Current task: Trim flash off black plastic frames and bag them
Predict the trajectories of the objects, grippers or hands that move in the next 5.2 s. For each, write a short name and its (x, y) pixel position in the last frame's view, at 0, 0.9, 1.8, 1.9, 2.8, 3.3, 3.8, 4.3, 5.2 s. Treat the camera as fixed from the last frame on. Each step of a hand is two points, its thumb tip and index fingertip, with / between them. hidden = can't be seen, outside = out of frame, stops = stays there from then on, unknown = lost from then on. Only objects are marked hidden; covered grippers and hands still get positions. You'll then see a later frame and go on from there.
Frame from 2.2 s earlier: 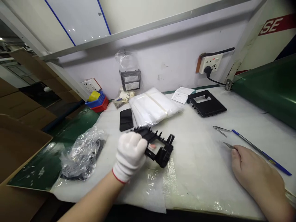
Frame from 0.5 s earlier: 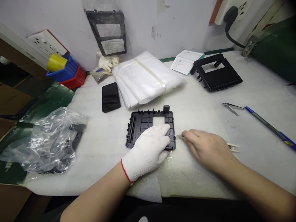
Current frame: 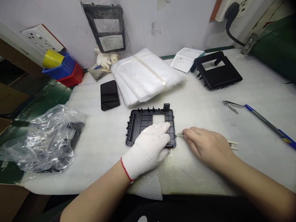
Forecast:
white-handled trimming knife: (207, 141) (208, 139) (208, 141) (208, 141) (217, 140) (204, 136) (204, 137) (205, 136) hidden
left hand: (167, 147)/(168, 143) (166, 146)/(167, 142) (167, 147)/(167, 142) (167, 146)/(168, 142) (169, 147)/(172, 143) stops
right hand: (187, 136)/(186, 138) (190, 138)/(185, 138) (188, 136)/(186, 138) (188, 137)/(186, 138) (195, 136)/(193, 138) (190, 139)/(186, 141) (189, 139)/(186, 142) (188, 137)/(185, 141) unknown

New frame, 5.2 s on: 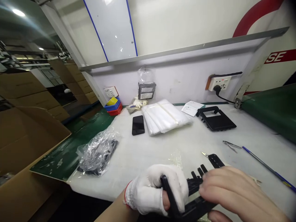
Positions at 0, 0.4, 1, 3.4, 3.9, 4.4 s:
black plastic frame: (194, 194) (203, 202) (161, 167) (165, 193) (141, 155) (138, 161)
left hand: (176, 209)/(172, 208) outside (140, 145)/(146, 158) (142, 159)/(144, 167) (140, 165)/(139, 167) (141, 165)/(143, 158)

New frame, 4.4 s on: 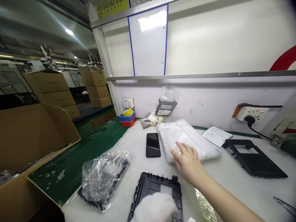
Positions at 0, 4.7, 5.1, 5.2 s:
black plastic frame: (157, 199) outside outside outside
left hand: (161, 207)/(163, 195) outside outside/(100, 221) outside/(130, 197)
right hand: (176, 160)/(172, 154) outside outside outside

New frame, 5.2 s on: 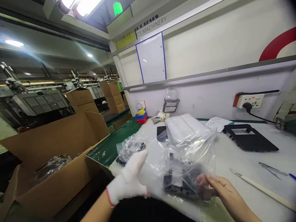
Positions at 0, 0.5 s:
clear plastic bag: (185, 168) (177, 166)
left hand: (148, 188)/(146, 149) (176, 168)/(178, 163)
right hand: (204, 175)/(200, 189) (193, 175)/(190, 171)

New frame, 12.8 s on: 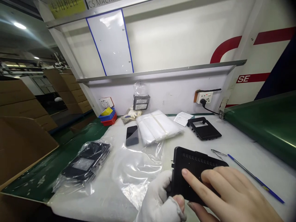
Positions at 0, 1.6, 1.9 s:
black plastic frame: (200, 176) (211, 187) (217, 203)
left hand: (188, 196)/(189, 188) (173, 196)/(183, 182) (175, 206)/(185, 190)

